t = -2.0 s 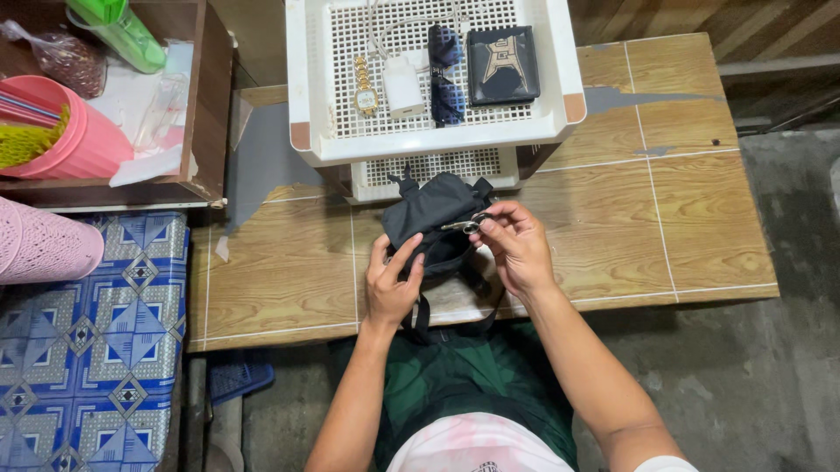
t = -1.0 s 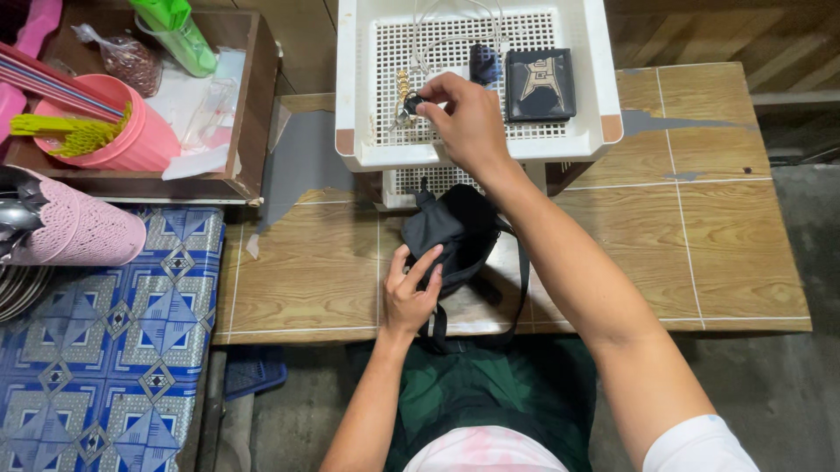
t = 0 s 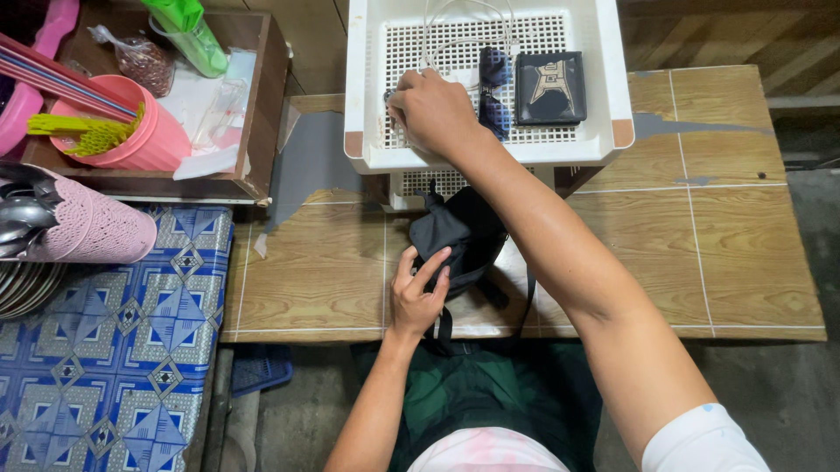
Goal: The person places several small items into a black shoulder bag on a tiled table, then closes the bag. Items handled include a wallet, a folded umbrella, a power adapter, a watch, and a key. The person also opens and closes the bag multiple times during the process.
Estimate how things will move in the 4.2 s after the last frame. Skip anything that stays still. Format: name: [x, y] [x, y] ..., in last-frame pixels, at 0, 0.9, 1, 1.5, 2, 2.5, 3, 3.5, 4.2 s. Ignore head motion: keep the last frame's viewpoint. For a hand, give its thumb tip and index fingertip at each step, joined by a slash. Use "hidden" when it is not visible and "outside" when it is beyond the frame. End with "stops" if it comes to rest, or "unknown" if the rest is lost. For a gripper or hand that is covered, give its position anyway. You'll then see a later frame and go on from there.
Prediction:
black shoulder bag: [458, 241] [459, 239] [460, 240] [473, 252] [469, 253] [467, 267] [465, 265] [459, 254] [457, 265]
left hand: [446, 270]/[447, 250] [446, 270]/[439, 248] [448, 271]/[434, 245] [407, 252]/[412, 234] [463, 190]/[491, 195] [488, 197]/[491, 222] [492, 199]/[492, 213] [455, 185]/[459, 197] [433, 195]/[458, 207]
right hand: [394, 111]/[397, 111] [511, 219]/[511, 210] [498, 236]/[511, 223] [508, 238]/[515, 220] [514, 234]/[517, 227] [503, 241]/[506, 233] [501, 250]/[503, 244] [484, 293]/[485, 285] [519, 281]/[527, 266]

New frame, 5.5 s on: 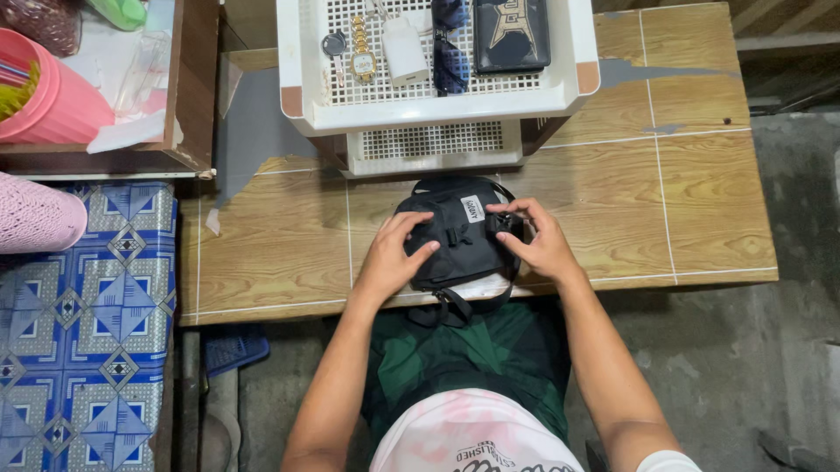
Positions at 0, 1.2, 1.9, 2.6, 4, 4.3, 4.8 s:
black shoulder bag: [454, 236] [456, 236] [455, 234] [455, 236] [457, 234] [469, 230] [469, 217]
left hand: [434, 247]/[428, 215] [453, 247]/[443, 221] [452, 249]/[442, 224] [455, 250]/[447, 225] [422, 246]/[423, 220] [454, 242]/[443, 224] [453, 220]/[442, 227]
right hand: [499, 237]/[509, 213] [482, 241]/[488, 216] [489, 233]/[488, 216] [483, 237]/[483, 220] [493, 246]/[485, 229] [477, 249]/[479, 234] [477, 274]/[483, 269]

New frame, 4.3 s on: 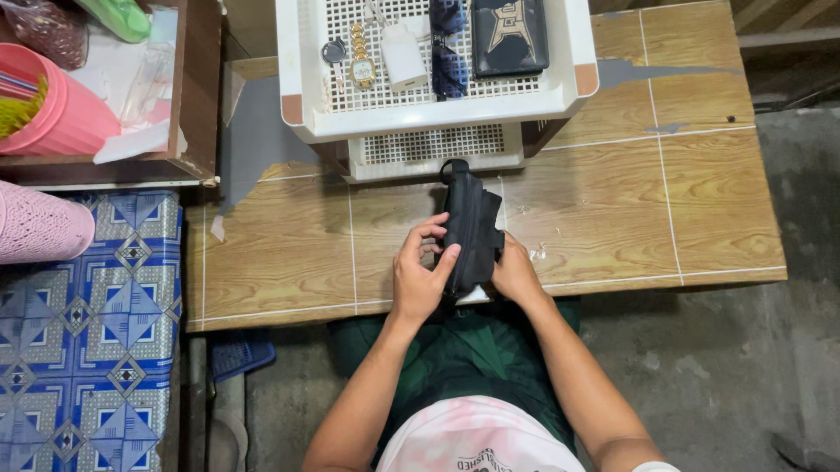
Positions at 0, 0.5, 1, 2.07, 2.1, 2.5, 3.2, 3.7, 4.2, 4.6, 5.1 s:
black shoulder bag: [470, 233] [469, 220] [470, 214] [472, 212] [474, 212] [469, 217] [468, 220] [471, 226] [470, 228] [458, 223] [459, 223]
left hand: [454, 246]/[444, 228] [453, 224]/[443, 231] [446, 246]/[445, 245] [465, 263]/[456, 254] [466, 263]/[457, 255] [460, 270]/[456, 261] [466, 225]/[455, 222] [470, 238]/[462, 233] [451, 231]/[446, 233] [443, 245]/[437, 246] [461, 266]/[450, 258]
right hand: [478, 253]/[481, 238] [478, 278]/[484, 273] [459, 274]/[473, 270] [479, 264]/[483, 259] [481, 262]/[484, 258] [499, 202]/[501, 199] [477, 202]/[482, 195] [476, 164]/[479, 161] [486, 180]/[499, 156] [501, 211]/[499, 192] [489, 190]/[474, 177]

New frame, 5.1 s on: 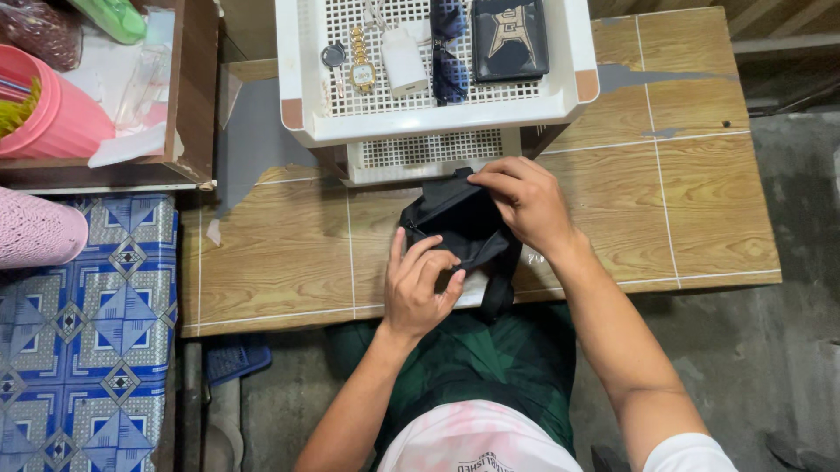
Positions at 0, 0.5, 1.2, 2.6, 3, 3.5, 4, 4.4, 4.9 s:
black wallet with logo: [509, 41] [509, 41] [509, 41] [502, 40] [503, 17] [508, 162] [497, 178] [494, 199] [462, 230]
left hand: [462, 269]/[451, 261] [455, 232]/[449, 201] [457, 230]/[441, 191] [441, 238]/[399, 188] [440, 237]/[403, 186] [440, 236]/[409, 186] [440, 234]/[409, 184] [443, 239]/[406, 191] [449, 249]/[421, 198]
right hand: [490, 193]/[475, 179] [495, 204]/[493, 192] [493, 267]/[500, 203] [503, 87]/[510, 47] [523, 54]/[529, 15] [554, 179]/[538, 150] [531, 200]/[518, 167] [522, 211]/[516, 181] [486, 239]/[473, 219]

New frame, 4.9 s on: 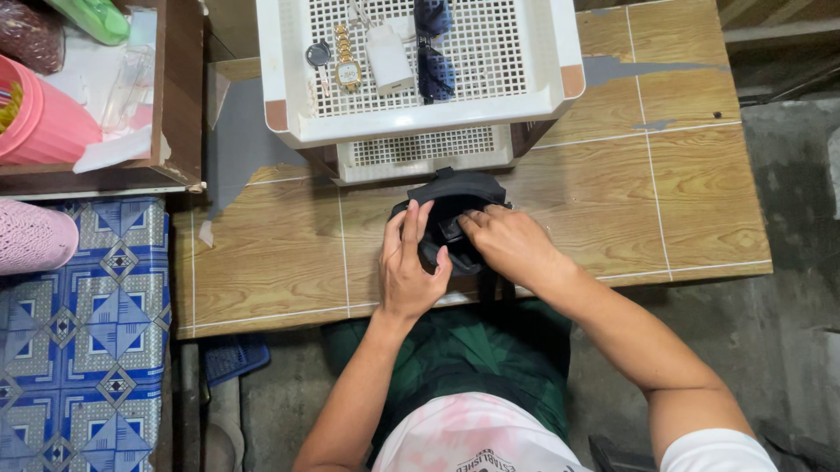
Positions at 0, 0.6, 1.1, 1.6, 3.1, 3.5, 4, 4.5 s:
dark sunglasses: [434, 50] [434, 50] [434, 50] [438, 26] [440, 188] [428, 199] [436, 207] [485, 203]
left hand: [442, 249]/[412, 198] [444, 251]/[414, 199] [442, 248]/[410, 197] [442, 248]/[412, 195] [438, 228]/[419, 201] [410, 214]/[414, 191] [414, 217]/[416, 198] [441, 241]/[419, 196]
right hand: [480, 238]/[467, 217] [478, 250]/[482, 249] [460, 147]/[451, 130] [438, 86]/[453, 71] [476, 185]/[478, 168] [475, 225]/[473, 192] [468, 234]/[455, 202] [510, 241]/[502, 211]

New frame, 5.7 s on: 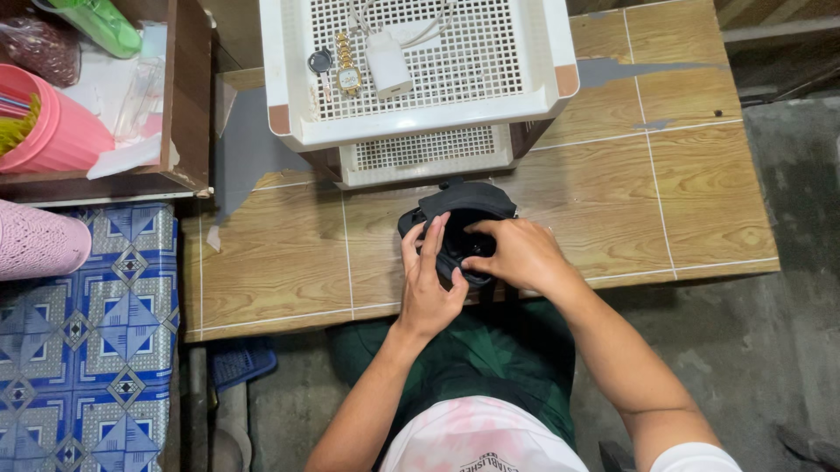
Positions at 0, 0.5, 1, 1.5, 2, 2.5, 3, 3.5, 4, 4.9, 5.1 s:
black shoulder bag: [458, 231] [466, 229] [461, 231] [460, 226] [448, 230] [446, 228] [442, 229] [444, 227] [440, 230] [442, 231] [445, 244]
white power adapter: [387, 64] [387, 64] [387, 64] [387, 64] [403, 65] [480, 83] [485, 172] [470, 245] hidden hidden hidden
left hand: [455, 272]/[438, 216] [465, 273]/[449, 218] [459, 272]/[440, 216] [442, 262]/[414, 204] [433, 264]/[404, 207] [431, 263]/[408, 210] [426, 263]/[400, 213] [429, 265]/[397, 218] [437, 269]/[413, 217] stops
right hand: [470, 260]/[470, 227] [492, 233]/[499, 231] [472, 229]/[477, 219] [387, 121]/[376, 87] [390, 108]/[390, 82] [492, 107]/[487, 75] [508, 189]/[490, 157] [492, 265]/[477, 232] [454, 246]/[454, 241] [439, 259]/[439, 253] [443, 234]/[436, 229]

